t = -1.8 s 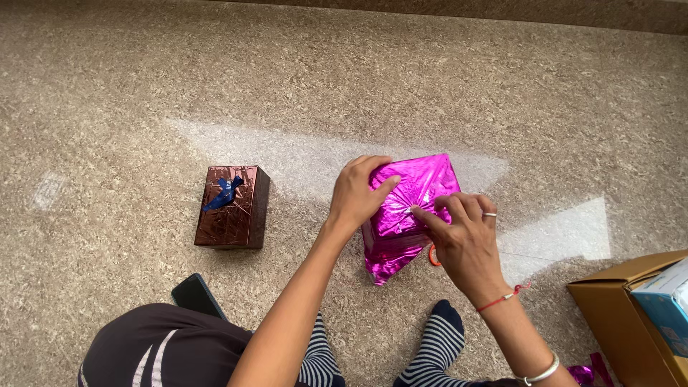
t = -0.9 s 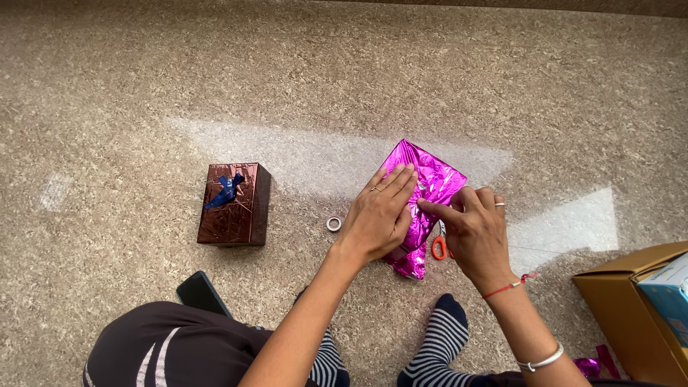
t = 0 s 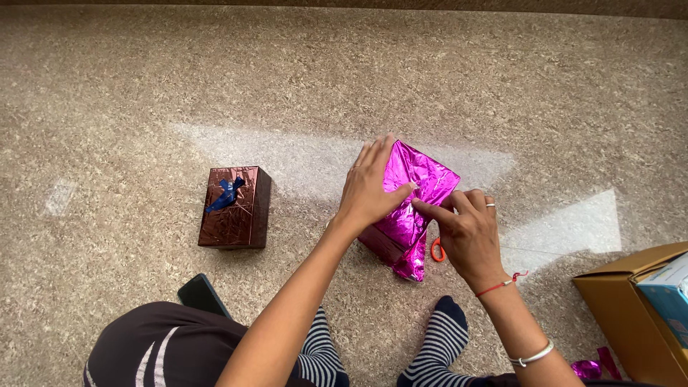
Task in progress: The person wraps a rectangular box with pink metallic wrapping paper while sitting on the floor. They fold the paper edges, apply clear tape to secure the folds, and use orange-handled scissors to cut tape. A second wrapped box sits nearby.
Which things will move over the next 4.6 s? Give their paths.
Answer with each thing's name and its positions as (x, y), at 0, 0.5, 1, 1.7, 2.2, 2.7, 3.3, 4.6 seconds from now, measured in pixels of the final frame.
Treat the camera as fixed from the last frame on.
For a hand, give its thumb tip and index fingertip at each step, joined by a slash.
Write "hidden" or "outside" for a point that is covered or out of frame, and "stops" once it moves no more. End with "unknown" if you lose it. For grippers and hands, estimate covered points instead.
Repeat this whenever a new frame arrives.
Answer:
roll of clear tape: (330, 225) (330, 225) (330, 225) (334, 235) (359, 236) (418, 238) (444, 197) (443, 206)
left hand: (413, 185)/(387, 133) (412, 197)/(400, 159) (414, 196)/(390, 153) (425, 199)/(398, 155) (426, 199)/(396, 154) (418, 207)/(398, 160) (414, 201)/(412, 193) (413, 196)/(416, 197)
right hand: (441, 215)/(416, 202) (440, 217)/(422, 200) (341, 265)/(326, 243) (340, 256)/(341, 243) (339, 268)/(333, 252) (435, 234)/(426, 215) (460, 201)/(454, 183) (447, 205)/(439, 202)

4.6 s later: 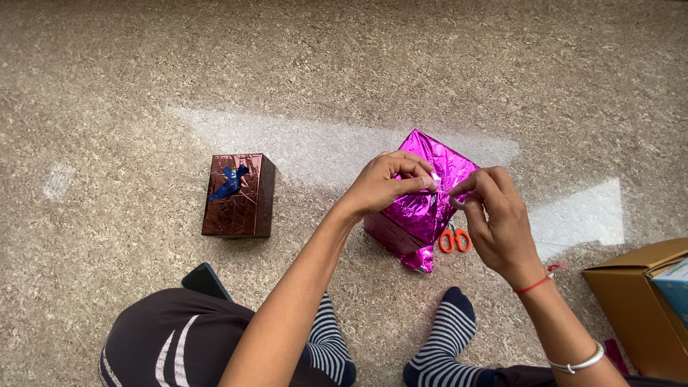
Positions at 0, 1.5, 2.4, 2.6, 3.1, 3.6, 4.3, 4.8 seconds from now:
roll of clear tape: (462, 196) (459, 191) hidden hidden (451, 194) (459, 198) (464, 211) (462, 212)
left hand: (429, 186)/(431, 187) (432, 189)/(422, 132) (426, 182)/(418, 136) (430, 177)/(416, 138) (426, 177)/(416, 136) (427, 176)/(414, 139) (427, 177)/(431, 165) (424, 179)/(428, 174)
right hand: (466, 195)/(458, 192) (448, 187)/(452, 194) (435, 186)/(451, 189) (432, 185)/(451, 191) (436, 197)/(450, 191) (444, 204)/(458, 190) (454, 215)/(466, 204) (450, 216)/(460, 206)

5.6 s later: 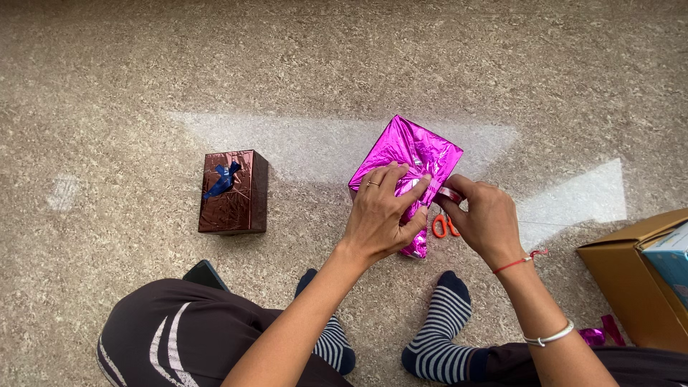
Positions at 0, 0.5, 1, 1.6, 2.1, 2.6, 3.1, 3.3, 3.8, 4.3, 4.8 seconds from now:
roll of clear tape: (449, 195) (446, 194) (449, 203) (438, 208) (449, 204) (446, 201) (457, 206) stops
orange-handled scissors: (444, 224) (444, 224) (444, 224) (444, 224) (444, 224) (457, 194) (521, 164) (517, 170) (502, 175) (498, 175) (485, 175)
left hand: (420, 209)/(425, 177) (440, 174)/(416, 119) (424, 183)/(418, 172) (454, 207)/(437, 195) (460, 205)/(450, 193) (464, 205)/(443, 195) (464, 206)/(449, 200) (464, 207)/(454, 204) stops
right hand: (439, 200)/(448, 187) (436, 201)/(448, 195) (450, 212)/(461, 210) (464, 226)/(457, 209) (437, 225)/(445, 223) (452, 210)/(460, 203) (502, 179)/(501, 157) (496, 181)/(493, 164) (489, 187)/(484, 168) (492, 183)/(487, 164) (484, 181)/(471, 166)

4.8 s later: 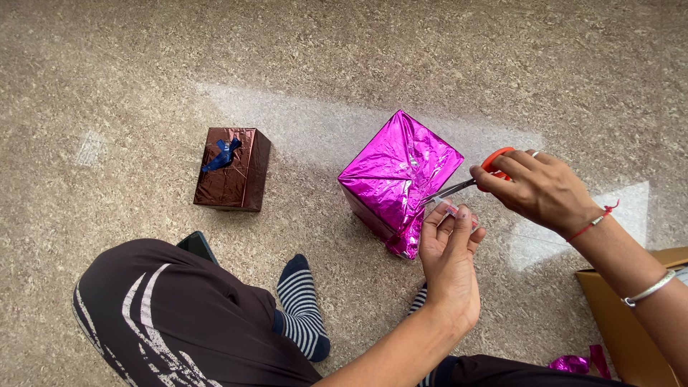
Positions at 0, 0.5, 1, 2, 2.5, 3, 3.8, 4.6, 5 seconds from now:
pink foil-wrapped box: (398, 180) (398, 180) (398, 180) (398, 180) (398, 180) (398, 180) (407, 170) (410, 169) (414, 170)
roll of clear tape: (455, 212) (458, 215) (375, 166) (429, 141) (427, 136) (425, 137) (369, 121) (375, 124) (374, 126)
orange-handled scissors: (477, 178) (481, 178) (460, 219) (453, 188) stops
left hand: (464, 212)/(452, 207) (471, 218)/(457, 210) (388, 174)/(371, 154) (424, 144)/(431, 127) (420, 140)/(429, 123) (417, 139)/(426, 124) (363, 125)/(373, 108) (374, 129)/(380, 113) (371, 129)/(379, 113)
right hand: (489, 187)/(477, 169) (494, 184)/(487, 168) (476, 226)/(479, 214) (455, 174)/(449, 176) (445, 185)/(441, 184) (446, 187)/(453, 187) (417, 152)/(457, 154) (435, 174)/(457, 156) (435, 189)/(451, 174)

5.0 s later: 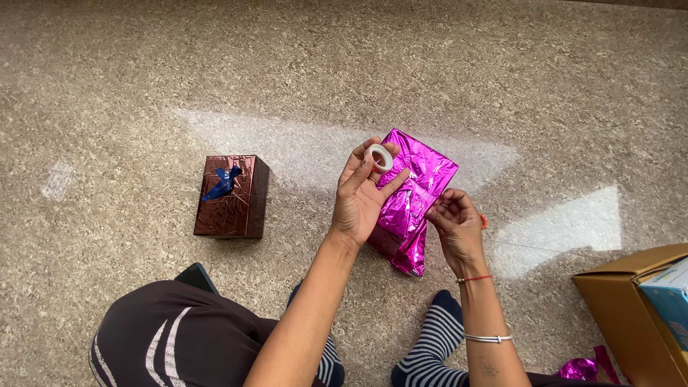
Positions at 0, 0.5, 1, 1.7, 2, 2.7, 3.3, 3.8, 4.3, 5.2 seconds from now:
pink foil-wrapped box: (410, 193) (401, 192) (401, 192) (401, 192) (401, 192) (401, 192) (401, 192) (392, 192) (395, 184) (383, 158)
roll of clear tape: (378, 158) (364, 162) (366, 170) (324, 170) (306, 196) (311, 220) (313, 214) stops
left hand: (372, 158)/(377, 142) (370, 170)/(361, 145) (377, 183)/(365, 154) (340, 179)/(310, 152) (318, 201)/(301, 184) (312, 228)/(304, 210) (354, 139)/(354, 120) (405, 149)/(402, 130) (376, 190)/(344, 161) (367, 144)/(337, 125)
right hand: (429, 210)/(444, 194) (466, 197)/(479, 185) (440, 187)/(456, 173) (448, 181)/(464, 169) (437, 183)/(452, 169) (429, 187)/(445, 170) (426, 181)/(441, 167) (422, 181)/(422, 163) (479, 162)/(435, 134) (415, 160)/(412, 158)

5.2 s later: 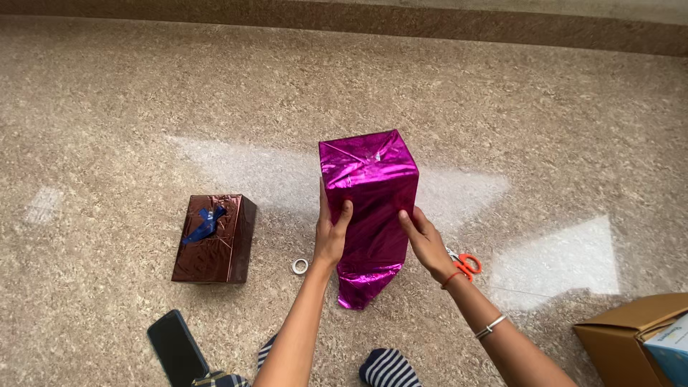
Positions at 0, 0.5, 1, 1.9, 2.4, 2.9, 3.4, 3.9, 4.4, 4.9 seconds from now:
pink foil-wrapped box: (369, 212) (387, 222) (382, 222) (391, 208) (392, 205) (407, 235) (404, 231) (408, 236) (410, 237) (418, 243)
left hand: (352, 200)/(321, 175) (369, 183)/(356, 176) (365, 303)/(345, 251) (372, 260)/(352, 234) (373, 235)/(362, 235) (395, 228)/(363, 227) (374, 226)/(355, 231) (352, 209)/(348, 208) (419, 179)/(441, 164) (455, 187)/(454, 186)
right hand: (401, 213)/(398, 206) (424, 204)/(425, 198) (404, 299)/(418, 243) (411, 264)/(419, 229) (402, 242)/(455, 214) (415, 261)/(491, 207) (436, 255)/(464, 219) (477, 227)/(483, 218) (488, 237)/(493, 223) (442, 222)/(465, 182)

